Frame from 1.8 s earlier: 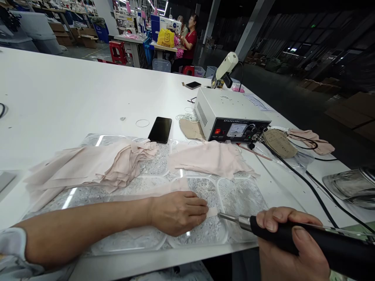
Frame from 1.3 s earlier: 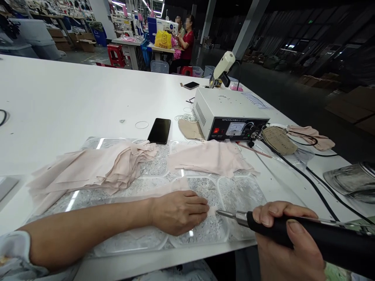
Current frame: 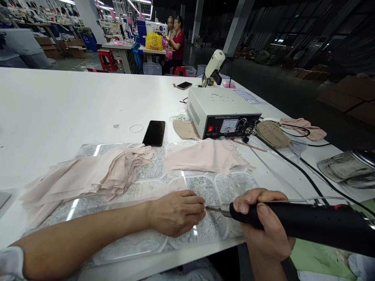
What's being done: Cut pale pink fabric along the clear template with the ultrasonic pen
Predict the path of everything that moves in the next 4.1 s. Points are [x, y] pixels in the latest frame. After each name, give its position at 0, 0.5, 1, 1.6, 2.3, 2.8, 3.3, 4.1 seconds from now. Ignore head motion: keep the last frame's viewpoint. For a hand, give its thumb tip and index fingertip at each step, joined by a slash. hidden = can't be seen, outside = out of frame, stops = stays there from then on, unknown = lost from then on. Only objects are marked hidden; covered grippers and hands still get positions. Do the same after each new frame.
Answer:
black ultrasonic pen with metal tip: [298, 221] [299, 233] [314, 239] [313, 235] [298, 225] [293, 223] [285, 226] [270, 229]
left hand: [201, 222]/[207, 218] [200, 222]/[206, 219] [199, 223]/[206, 219] [194, 221]/[203, 214] [182, 221]/[210, 216] [186, 218]/[212, 216] stops
right hand: [260, 205]/[263, 204] [267, 215]/[269, 211] [275, 217]/[276, 214] [276, 212]/[276, 209] [276, 209]/[274, 205] [274, 207]/[276, 204] [277, 216]/[284, 209] [258, 218]/[263, 214]

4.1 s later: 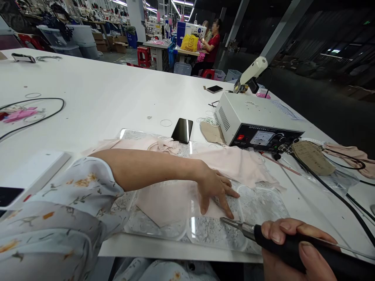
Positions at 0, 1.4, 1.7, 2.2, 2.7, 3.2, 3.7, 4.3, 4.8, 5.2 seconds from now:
black ultrasonic pen with metal tip: [311, 254] [292, 248] [290, 247] [288, 250] [333, 265] outside [335, 238] [326, 220] [312, 207] [309, 212]
single pale pink fabric piece: [178, 201] [178, 201] [178, 201] [178, 201] [180, 207] [188, 208] [194, 209] stops
left hand: [203, 215]/[230, 221] [203, 215]/[230, 220] [202, 214]/[230, 220] [202, 215]/[230, 220] [209, 209]/[216, 203] [197, 233]/[207, 216] [191, 230]/[205, 214] [192, 228]/[203, 213] [200, 202]/[217, 194] [203, 199]/[217, 196]
right hand: [296, 238]/[302, 236] [270, 232]/[280, 232] [268, 231]/[278, 234] [260, 229]/[270, 232] [310, 242]/[316, 240] [329, 264]/[338, 260] [291, 212]/[288, 209] [283, 194]/[281, 193] [275, 189]/[273, 185] [268, 192]/[270, 186]

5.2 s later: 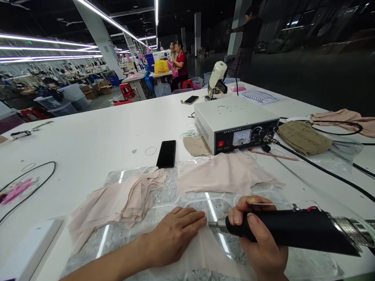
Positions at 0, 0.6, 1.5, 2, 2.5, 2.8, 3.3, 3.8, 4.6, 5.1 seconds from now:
black ultrasonic pen with metal tip: [293, 229] [293, 236] [293, 236] [273, 228] [266, 223] [266, 222] [268, 220] [269, 218] [266, 221] [266, 220]
right hand: [249, 211]/[250, 204] [248, 216]/[250, 210] [248, 215]/[250, 209] [244, 210]/[251, 204] [241, 207]/[247, 201] [240, 207]/[245, 200] [241, 205]/[245, 199] [241, 203]/[245, 198] [237, 206]/[244, 207] [235, 205]/[241, 206]

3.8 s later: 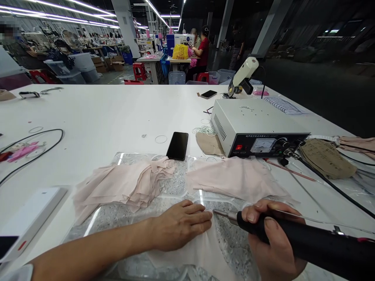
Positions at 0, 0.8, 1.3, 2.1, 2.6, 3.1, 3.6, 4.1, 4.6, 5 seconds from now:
black ultrasonic pen with metal tip: [302, 238] [299, 241] [300, 240] [319, 255] [313, 250] [321, 255] [318, 259] outside outside outside
left hand: [202, 230]/[211, 225] [200, 229]/[211, 225] [201, 229]/[211, 225] [202, 230]/[213, 226] [201, 230]/[214, 226] [202, 230]/[212, 227] [200, 230]/[212, 227] [205, 235]/[212, 230] [207, 251]/[214, 234] [207, 254]/[215, 234]
right hand: [265, 214]/[271, 210] [261, 216]/[271, 220] [258, 215]/[268, 217] [277, 227]/[287, 225] [269, 223]/[278, 226] [277, 229]/[287, 231] [268, 227]/[277, 232] [296, 247]/[297, 247] [294, 250]/[296, 251] [290, 250]/[296, 251]

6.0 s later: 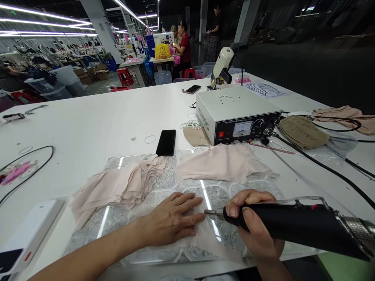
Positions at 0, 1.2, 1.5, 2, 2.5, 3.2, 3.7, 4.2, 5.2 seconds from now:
black ultrasonic pen with metal tip: [288, 223] [316, 248] [317, 249] [320, 254] [321, 255] [313, 247] [311, 249] [337, 279] outside
single pale pink fabric piece: [186, 229] [186, 229] [186, 229] [186, 229] [186, 229] [186, 229] [186, 229] [181, 218] [179, 226]
left hand: [197, 234]/[205, 218] [200, 239]/[208, 225] [201, 244]/[210, 224] [202, 254]/[209, 229] [202, 256]/[209, 231] [203, 256]/[210, 231] [202, 257]/[210, 231] [195, 238]/[204, 221] [205, 263]/[212, 242]
right hand: [245, 205]/[251, 206] [272, 225]/[273, 225] [271, 227]/[272, 227] [271, 229]/[273, 229] [272, 230]/[274, 230] [265, 224]/[272, 224] [252, 222]/[262, 228] [301, 253]/[299, 248] [300, 267]/[303, 265]

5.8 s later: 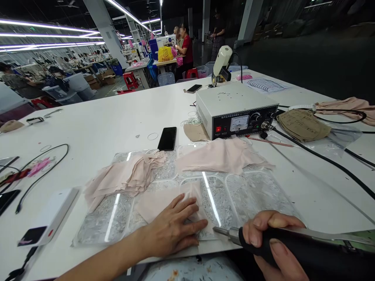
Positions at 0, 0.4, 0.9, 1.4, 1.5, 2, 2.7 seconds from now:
black ultrasonic pen with metal tip: [306, 249] [304, 246] [301, 244] [290, 228] [290, 228] [293, 240] [283, 232]
right hand: [273, 232]/[276, 229] [264, 225]/[270, 223] [260, 223]/[268, 228] [256, 211]/[260, 209] [256, 213]/[261, 210] [258, 221]/[266, 227] [248, 213]/[254, 215]

